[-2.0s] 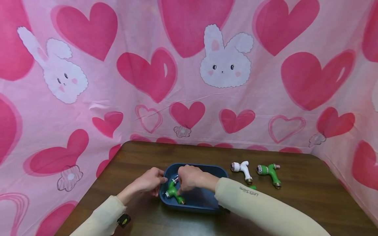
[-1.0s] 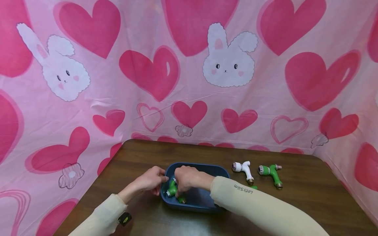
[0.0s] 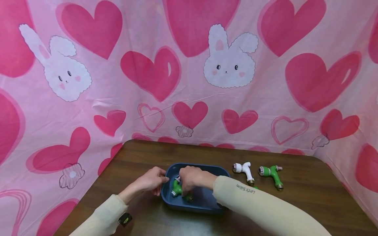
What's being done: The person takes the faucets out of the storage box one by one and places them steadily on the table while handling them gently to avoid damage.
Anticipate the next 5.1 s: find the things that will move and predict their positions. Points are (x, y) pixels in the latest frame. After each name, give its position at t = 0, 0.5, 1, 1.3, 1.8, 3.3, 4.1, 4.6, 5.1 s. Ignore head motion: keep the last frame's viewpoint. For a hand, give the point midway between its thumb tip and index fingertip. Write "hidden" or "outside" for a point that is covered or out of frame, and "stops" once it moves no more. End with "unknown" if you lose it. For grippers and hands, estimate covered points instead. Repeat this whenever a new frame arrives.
green faucet with white nozzle: (179, 189) (179, 188) (179, 189) (180, 188) (181, 186) (184, 185) (187, 184) (189, 184) (192, 184)
right hand: (181, 193) (181, 192) (181, 193) (182, 192) (183, 192) (186, 191) (190, 190) (193, 191) (195, 191)

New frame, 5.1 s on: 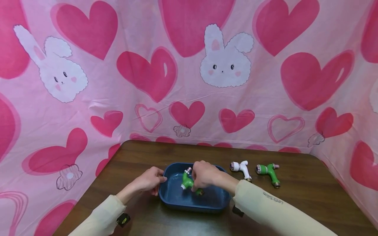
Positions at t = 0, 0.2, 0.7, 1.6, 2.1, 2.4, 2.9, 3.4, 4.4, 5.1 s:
green faucet with white nozzle: (190, 184) (191, 183) (193, 183) (197, 185) (200, 185) (202, 185) (205, 184) (207, 186) (214, 186) (219, 187)
right hand: (193, 190) (194, 190) (197, 192) (200, 193) (204, 194) (207, 194) (208, 194) (210, 196) (219, 197) (224, 198)

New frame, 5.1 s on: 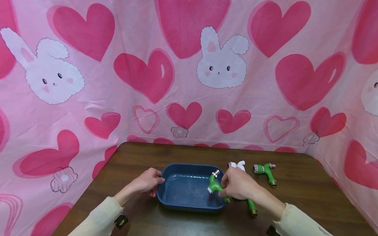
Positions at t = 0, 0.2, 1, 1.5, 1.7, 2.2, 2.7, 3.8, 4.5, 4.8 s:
green faucet with white nozzle: (217, 186) (218, 186) (224, 186) (228, 186) (230, 187) (234, 187) (239, 187) (249, 190) (253, 190) (256, 191)
right hand: (221, 197) (223, 197) (229, 197) (232, 197) (234, 197) (238, 198) (243, 196) (255, 199) (260, 202) (264, 203)

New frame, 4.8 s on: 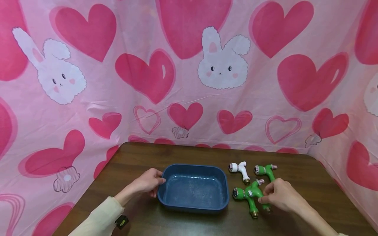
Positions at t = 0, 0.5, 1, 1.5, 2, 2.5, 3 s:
green faucet with white nozzle: (257, 192) (263, 195) (267, 197) (270, 199) (273, 201) (273, 201) hidden
right hand: (265, 204) (269, 205) (275, 207) (277, 210) (279, 212) (281, 212) unknown

